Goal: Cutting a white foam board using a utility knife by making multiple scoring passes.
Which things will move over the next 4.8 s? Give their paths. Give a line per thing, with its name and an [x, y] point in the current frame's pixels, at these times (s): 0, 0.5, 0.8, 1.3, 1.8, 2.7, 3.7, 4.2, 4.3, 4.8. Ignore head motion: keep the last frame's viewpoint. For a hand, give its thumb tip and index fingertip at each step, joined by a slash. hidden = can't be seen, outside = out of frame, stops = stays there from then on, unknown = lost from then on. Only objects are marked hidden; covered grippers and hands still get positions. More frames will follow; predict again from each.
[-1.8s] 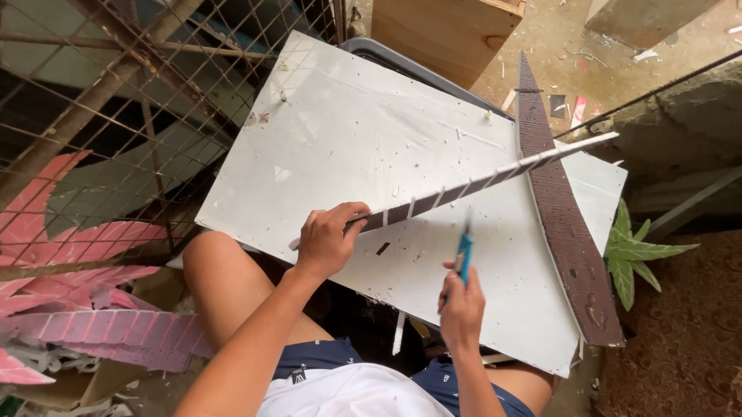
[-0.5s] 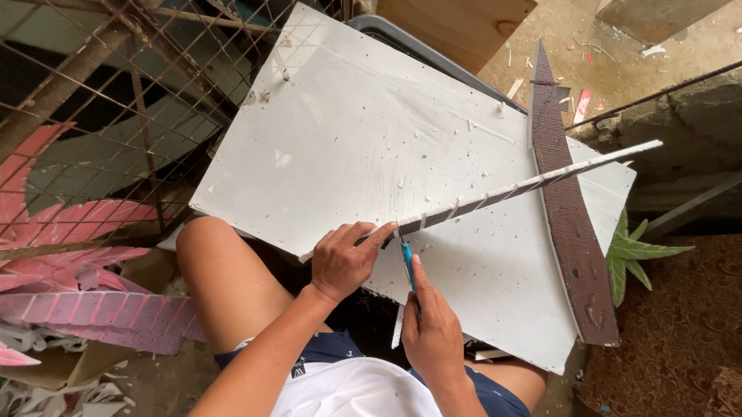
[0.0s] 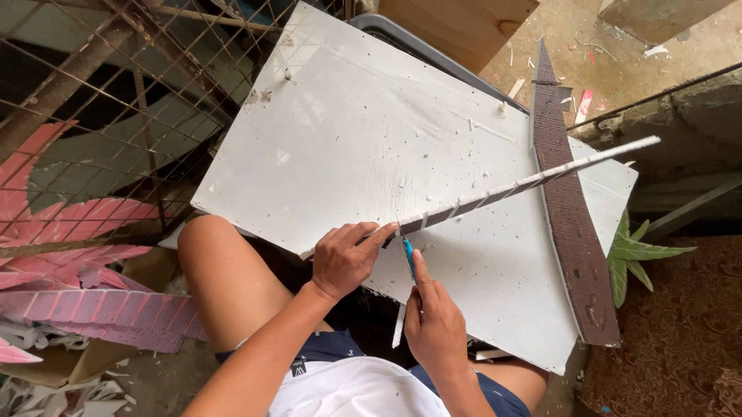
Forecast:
right hand: [416, 296]/[418, 252] [419, 312]/[421, 267] [412, 311]/[414, 266] [412, 306]/[413, 261] [422, 306]/[432, 263] [418, 295]/[421, 254] [409, 296]/[410, 254] [405, 296]/[406, 251] [409, 295]/[408, 252] [416, 286]/[420, 254]

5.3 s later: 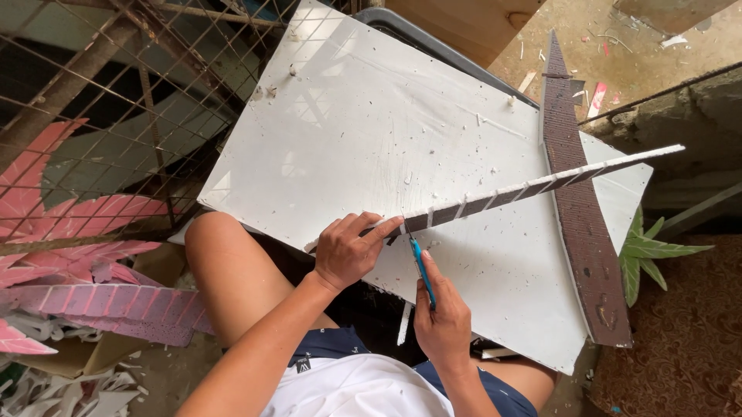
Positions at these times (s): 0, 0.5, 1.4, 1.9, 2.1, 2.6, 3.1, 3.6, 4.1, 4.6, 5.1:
tapered brown foam board with white grooves: [482, 204] [484, 203] [481, 200] [482, 185] [471, 178] [442, 184] [439, 183] [434, 172] [464, 220] [487, 180] [488, 164]
blue utility knife: [421, 266] [422, 267] [445, 265] [474, 262] [471, 260] [474, 254] [475, 252] [491, 245] [575, 217] [533, 207] [391, 257]
left hand: [379, 229]/[400, 217] [378, 229]/[401, 217] [375, 226]/[390, 209] [405, 247]/[402, 227] [406, 233]/[401, 223] [390, 233]/[391, 230] [388, 232]/[391, 232] [339, 206]/[314, 181] [355, 196]/[355, 167] [376, 219]/[375, 206] [370, 226]/[368, 216]
right hand: [422, 286]/[425, 253] [424, 289]/[426, 255] [429, 282]/[448, 249] [442, 262]/[455, 268] [438, 262]/[449, 267] [442, 257]/[452, 262] [443, 255]/[451, 261] [462, 260]/[468, 260] [554, 239]/[567, 239] [506, 235]/[511, 227] [391, 286]/[396, 248]

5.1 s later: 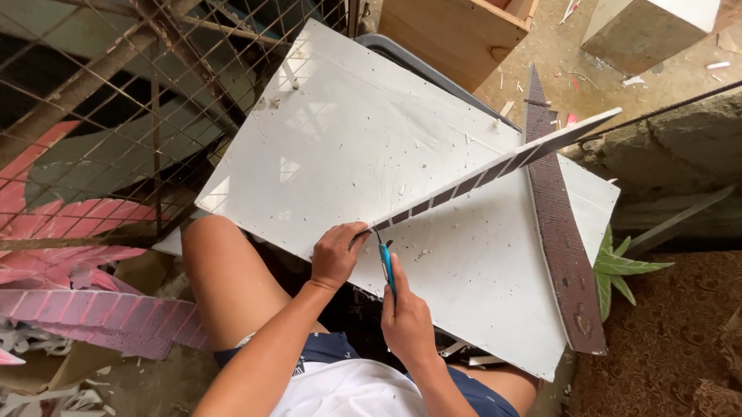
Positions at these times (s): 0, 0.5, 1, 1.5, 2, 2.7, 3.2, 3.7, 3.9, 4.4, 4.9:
tapered brown foam board with white grooves: [478, 180] [476, 185] [477, 176] [481, 172] [479, 171] [475, 172] [476, 170] [474, 169] [474, 170] [475, 170] [473, 164]
blue utility knife: [387, 265] [384, 263] [384, 253] [390, 254] [389, 248] [386, 250] [391, 242] [390, 247] [389, 245] [390, 245] [396, 245]
right hand: [387, 293]/[393, 256] [387, 293]/[391, 256] [396, 300]/[383, 253] [399, 296]/[388, 249] [399, 287]/[388, 243] [399, 293]/[387, 249] [399, 284]/[395, 240] [396, 279]/[396, 240] [396, 278]/[394, 238] [396, 262]/[395, 235] [400, 266]/[401, 238]

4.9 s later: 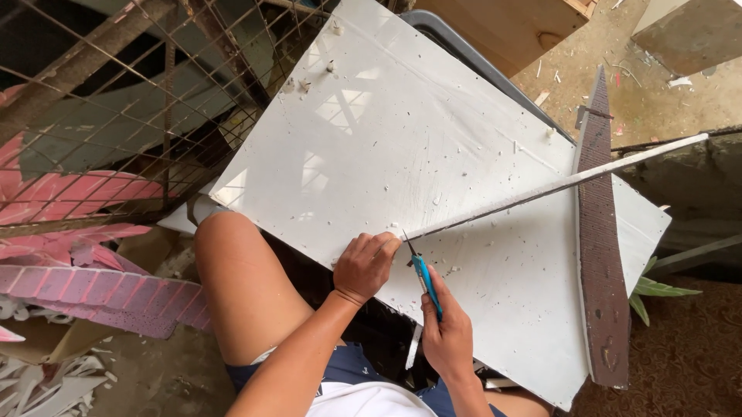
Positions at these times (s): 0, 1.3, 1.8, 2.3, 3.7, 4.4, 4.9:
tapered brown foam board with white grooves: [524, 198] [528, 198] [528, 195] [528, 195] [526, 194] [533, 208] [534, 227]
blue utility knife: [423, 276] [424, 275] [421, 276] [421, 278] [413, 272] [440, 272] [438, 275]
left hand: [391, 245]/[397, 238] [391, 245]/[394, 238] [392, 244]/[398, 237] [391, 244]/[397, 238] [393, 243]/[393, 241] [395, 245]/[396, 241] [405, 246]/[420, 234]
right hand: [425, 300]/[429, 268] [423, 296]/[425, 268] [422, 297]/[424, 269] [421, 298]/[425, 270] [414, 298]/[419, 268] [441, 294]/[445, 267] [436, 300]/[446, 270]

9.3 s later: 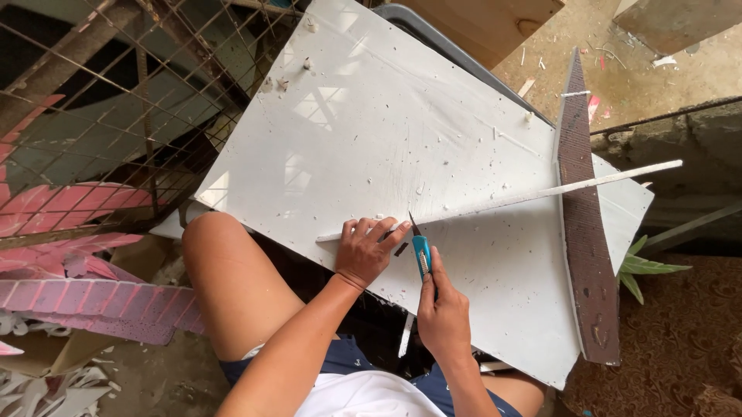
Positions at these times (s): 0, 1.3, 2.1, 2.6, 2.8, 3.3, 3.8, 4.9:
tapered brown foam board with white grooves: [512, 200] [516, 192] [517, 194] [515, 193] [516, 194] [516, 208] [514, 220] [502, 239]
blue utility knife: [422, 254] [415, 266] [424, 264] [424, 263] [422, 259] [452, 257] [448, 260] [437, 272]
left hand: [385, 232]/[408, 221] [389, 231]/[402, 220] [386, 232]/[406, 218] [389, 230]/[407, 217] [389, 230]/[403, 218] [396, 236]/[409, 223] [407, 236]/[406, 228] [410, 240]/[415, 232]
right hand: [428, 283]/[433, 249] [412, 290]/[417, 258] [422, 282]/[429, 254] [422, 281]/[428, 253] [421, 279]/[427, 250] [449, 275]/[453, 250] [447, 280]/[447, 258] [432, 297]/[447, 261]

